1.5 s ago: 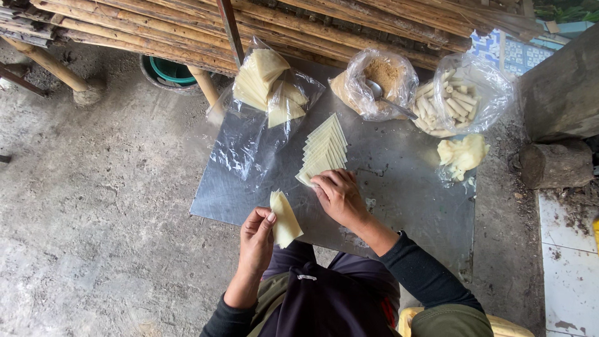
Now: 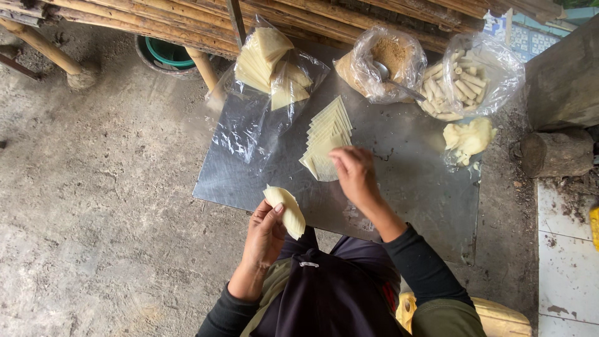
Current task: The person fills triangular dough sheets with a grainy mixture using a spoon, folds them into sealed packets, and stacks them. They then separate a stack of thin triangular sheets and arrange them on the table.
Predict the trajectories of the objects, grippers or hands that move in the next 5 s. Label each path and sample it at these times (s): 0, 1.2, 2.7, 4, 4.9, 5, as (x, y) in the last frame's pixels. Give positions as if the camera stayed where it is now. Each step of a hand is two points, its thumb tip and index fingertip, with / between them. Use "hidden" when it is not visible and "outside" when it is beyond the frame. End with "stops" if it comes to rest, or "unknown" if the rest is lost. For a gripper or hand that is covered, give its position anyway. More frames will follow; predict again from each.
small stack of triangular dough sheets: (286, 210) (287, 210) (308, 219) (294, 213) (294, 224) (292, 222)
thin triangular dough sheet: hidden hidden (326, 196) (318, 177) (319, 178) hidden
thin triangular dough sheet: hidden hidden hidden hidden (342, 151) (324, 170)
left hand: (278, 206)/(283, 198) (277, 206)/(281, 199) (300, 216)/(300, 214) (284, 211)/(286, 206) (286, 220)/(286, 217) (284, 219)/(284, 214)
right hand: (332, 157)/(330, 153) (353, 173)/(355, 165) (337, 193)/(332, 190) (316, 190)/(319, 177) (348, 165)/(348, 161) (330, 170)/(331, 166)

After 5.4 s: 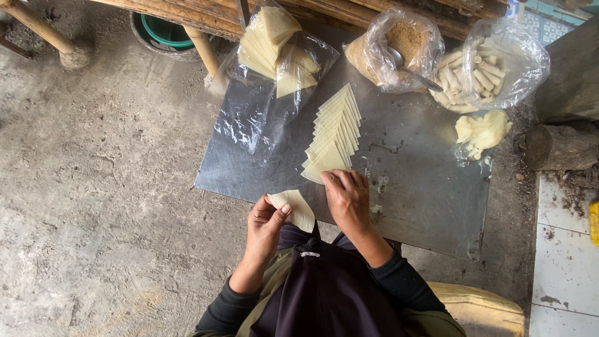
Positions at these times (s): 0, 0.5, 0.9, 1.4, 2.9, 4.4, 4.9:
small stack of triangular dough sheets: (295, 209) (294, 208) (313, 196) (329, 193) (320, 174) stops
left hand: (286, 207)/(286, 203) (283, 204)/(285, 200) (296, 197)/(303, 198) (299, 202)/(314, 196) (238, 165)/(229, 157) (255, 134)/(260, 119) (284, 77)/(282, 60)
right hand: (327, 183)/(323, 172) (322, 187)/(317, 176) (331, 195)/(334, 182) (337, 192)/(331, 188) (318, 191)/(316, 179) (309, 194)/(314, 182) (311, 194)/(316, 183)

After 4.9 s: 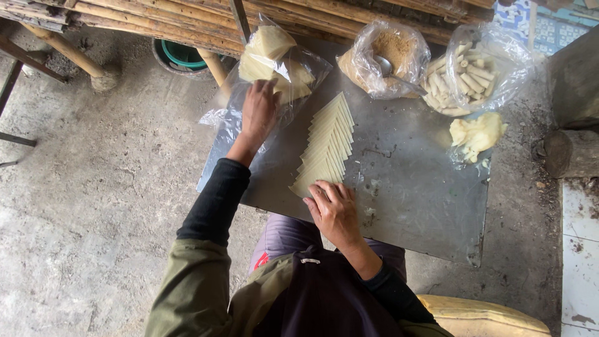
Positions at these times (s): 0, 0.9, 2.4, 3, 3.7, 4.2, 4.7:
small stack of triangular dough sheets: hidden (289, 78) (190, 185) (266, 119) (315, 177) (313, 178) (316, 190)
left hand: (281, 89)/(279, 74) (305, 90)/(313, 59) (169, 177)/(173, 171) (255, 109)/(260, 108) (296, 180)/(310, 173) (304, 191)/(306, 184) (314, 199)/(311, 189)
right hand: (306, 200)/(311, 188) (306, 198)/(311, 186) (307, 196)/(311, 185) (308, 196)/(312, 185) (307, 196)/(320, 175) (319, 199)/(321, 189) (323, 201)/(325, 199)

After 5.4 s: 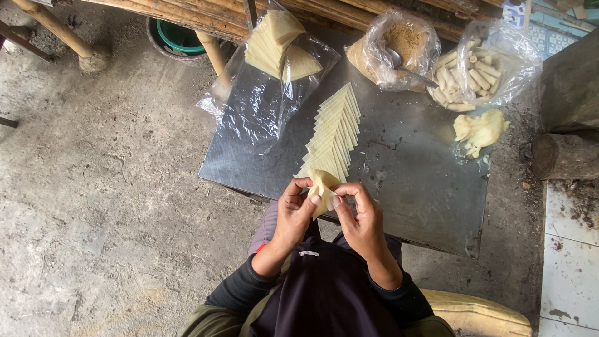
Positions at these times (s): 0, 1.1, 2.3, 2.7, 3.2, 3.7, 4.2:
small stack of triangular dough sheets: (321, 189) (285, 197) (286, 208) (283, 199) (282, 194) (299, 186) (297, 194)
thin triangular dough sheet: hidden (343, 191) (317, 174) stops
left hand: (317, 195)/(316, 185) (273, 198)/(265, 189) (271, 208)/(276, 199) (266, 210)/(271, 189) (263, 205)/(270, 182) (260, 217)/(274, 179) (296, 209)/(289, 189)
right hand: (336, 197)/(337, 192) (359, 187)/(354, 178) (325, 186)/(321, 177) (321, 190)/(317, 181) (314, 195)/(317, 184) (291, 210)/(305, 189) (308, 202)/(308, 197)

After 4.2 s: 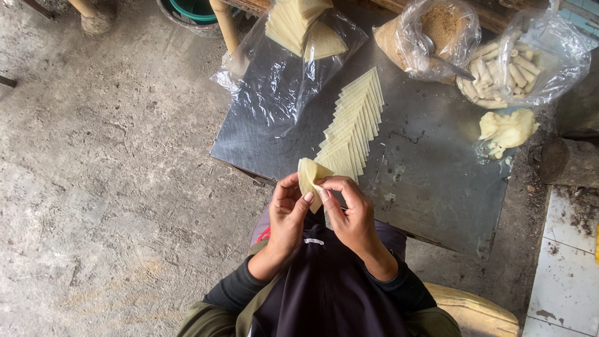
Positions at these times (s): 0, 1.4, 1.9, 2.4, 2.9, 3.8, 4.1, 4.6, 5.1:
small stack of triangular dough sheets: (313, 181) (310, 186) (309, 190) (311, 189) (310, 184) (315, 195) (320, 206) (271, 192) (272, 191)
thin triangular dough sheet: hidden hidden hidden hidden hidden (328, 200) (335, 213) (381, 141) (332, 167)
left hand: (309, 196)/(303, 175) (307, 193)/(303, 186) (309, 197)/(295, 186) (310, 207)/(312, 201) (311, 202)/(313, 198) (316, 205)/(311, 202) (318, 215)/(312, 208) (261, 195)/(257, 193) (262, 195)/(259, 192)
right hand: (324, 190)/(324, 185) (312, 222)/(321, 205) (323, 205)/(323, 202) (326, 205)/(322, 205) (328, 204)/(324, 204) (347, 198)/(344, 185) (331, 203)/(331, 193) (376, 151)/(378, 148) (336, 179)/(335, 172)

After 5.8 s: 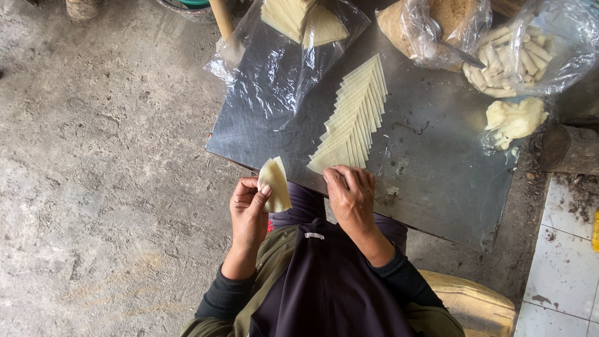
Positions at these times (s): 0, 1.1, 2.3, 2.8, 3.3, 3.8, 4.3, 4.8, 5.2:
small stack of triangular dough sheets: (274, 184) (289, 194) (275, 192) (302, 185) (304, 184) (306, 194) (275, 192) stops
thin triangular dough sheet: hidden (342, 174) (326, 164) (328, 167) (328, 167) hidden hidden hidden hidden
thin triangular dough sheet: hidden hidden hidden hidden hidden (326, 185) (325, 172) (323, 172) (320, 173)
left hand: (264, 189)/(261, 187) (285, 195)/(274, 181) (265, 188)/(265, 185) (286, 186)/(293, 181) (304, 198)/(302, 190) (301, 197)/(299, 193) (263, 194)/(263, 190) stops
right hand: (327, 177)/(326, 170) (356, 175)/(352, 171) (325, 179)/(322, 169) (315, 199)/(320, 183) (310, 203)/(316, 189) (336, 186)/(331, 186) (344, 170)/(344, 167) (322, 187)/(320, 181) (320, 190)/(316, 183)

